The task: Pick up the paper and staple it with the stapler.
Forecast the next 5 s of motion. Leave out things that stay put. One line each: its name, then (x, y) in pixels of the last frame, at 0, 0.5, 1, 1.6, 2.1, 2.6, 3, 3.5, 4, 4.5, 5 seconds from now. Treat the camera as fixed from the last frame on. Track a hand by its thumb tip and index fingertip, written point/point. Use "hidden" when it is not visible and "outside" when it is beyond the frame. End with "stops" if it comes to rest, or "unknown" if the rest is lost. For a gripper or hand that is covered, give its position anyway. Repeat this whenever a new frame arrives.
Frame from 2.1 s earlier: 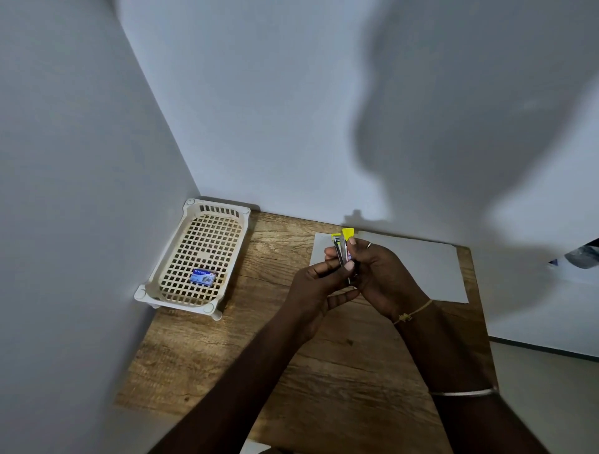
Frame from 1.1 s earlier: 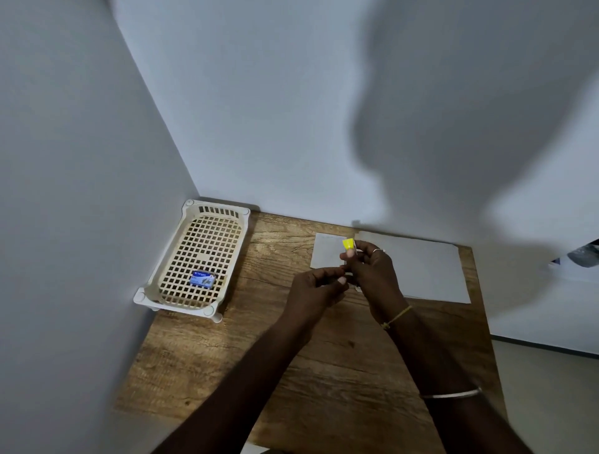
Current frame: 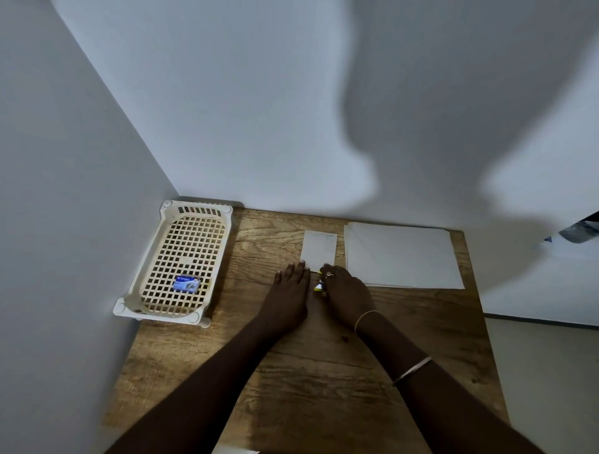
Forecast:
small metal stapler with yellow tips: (322, 286) (319, 322) (320, 328) (363, 197) (407, 135) (364, 143) (361, 145) (358, 156) (358, 164) (352, 147) (346, 154)
small white paper slip: (318, 252) (313, 284) (317, 291) (349, 163) outside (379, 31) (383, 45) (377, 47) (374, 60) (369, 40) (364, 71)
left hand: (303, 293)/(305, 265) (299, 310)/(296, 292) (306, 302)/(305, 299) (329, 183)/(328, 184) (347, 49)/(337, 40) (342, 91)/(323, 77) (344, 106)/(326, 85) (366, 99)/(345, 150) (365, 117)/(353, 155) (340, 91)/(360, 124) (331, 119)/(321, 120)
right hand: (327, 290)/(323, 267) (328, 327)/(321, 295) (326, 335)/(322, 300) (356, 212)/(361, 175) (414, 112)/(397, 99) (371, 123)/(348, 119) (361, 120)/(346, 120) (347, 134)/(342, 134) (347, 137)/(343, 148) (351, 120)/(339, 123) (330, 141)/(340, 125)

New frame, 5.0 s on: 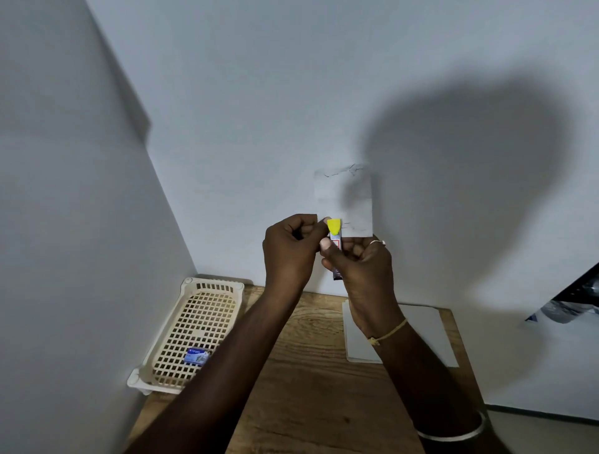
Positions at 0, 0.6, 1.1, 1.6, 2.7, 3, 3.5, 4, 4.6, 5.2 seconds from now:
small metal stapler with yellow tips: (336, 247) (342, 250) (343, 254) (338, 261) (339, 289) (346, 292) (360, 302) (352, 333) (342, 345) (317, 367)
small white paper slip: (343, 201) (339, 211) (338, 212) (339, 225) (314, 246) (312, 250) (315, 270) (316, 315) (319, 330) (317, 327)
left hand: (325, 224)/(319, 224) (327, 230)/(322, 233) (329, 231)/(324, 246) (326, 237)/(321, 246) (304, 262)/(299, 260) (302, 268)/(298, 266) (306, 286)/(300, 285) (307, 328)/(300, 319) (312, 342)/(305, 328) (311, 366)/(308, 342)
right hand: (325, 239)/(332, 228) (330, 251)/(336, 256) (332, 254)/(338, 244) (324, 264)/(328, 251) (323, 289)/(331, 287) (331, 279)/(330, 301) (339, 291)/(342, 310) (330, 332)/(334, 340) (332, 346)/(339, 351) (319, 365)/(322, 339)

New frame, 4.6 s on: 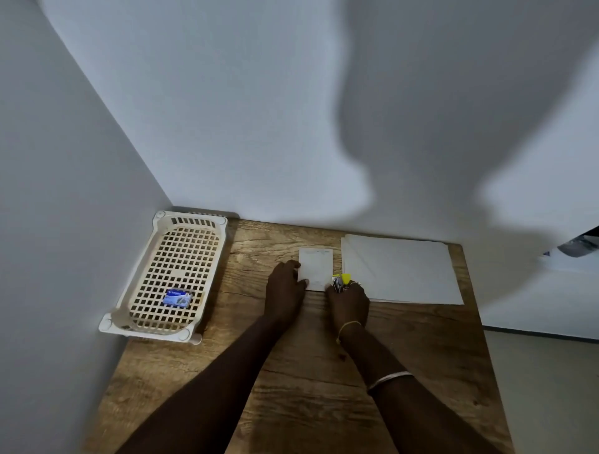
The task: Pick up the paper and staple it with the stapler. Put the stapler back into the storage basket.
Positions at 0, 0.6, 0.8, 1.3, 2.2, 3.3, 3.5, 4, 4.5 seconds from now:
small metal stapler with yellow tips: (340, 284) (312, 306) (310, 291) (309, 274) (290, 314) (265, 308) (242, 284) (182, 252) (185, 258)
small white paper slip: (315, 269) (313, 265) (314, 256) (315, 243) stops
left hand: (307, 281)/(299, 266) (306, 306)/(303, 281) (306, 297)/(303, 270) (307, 283)/(304, 257) (283, 310)/(280, 291) (259, 319)/(254, 289) (231, 295)/(228, 266) (164, 259)/(171, 236) (173, 262)/(179, 253)
right hand: (330, 285)/(337, 289) (315, 304)/(318, 278) (312, 295)/(317, 267) (313, 282)/(319, 253) (278, 322)/(271, 316) (271, 317)/(267, 303) (251, 293)/(247, 281) (194, 259)/(191, 251) (191, 267)/(194, 261)

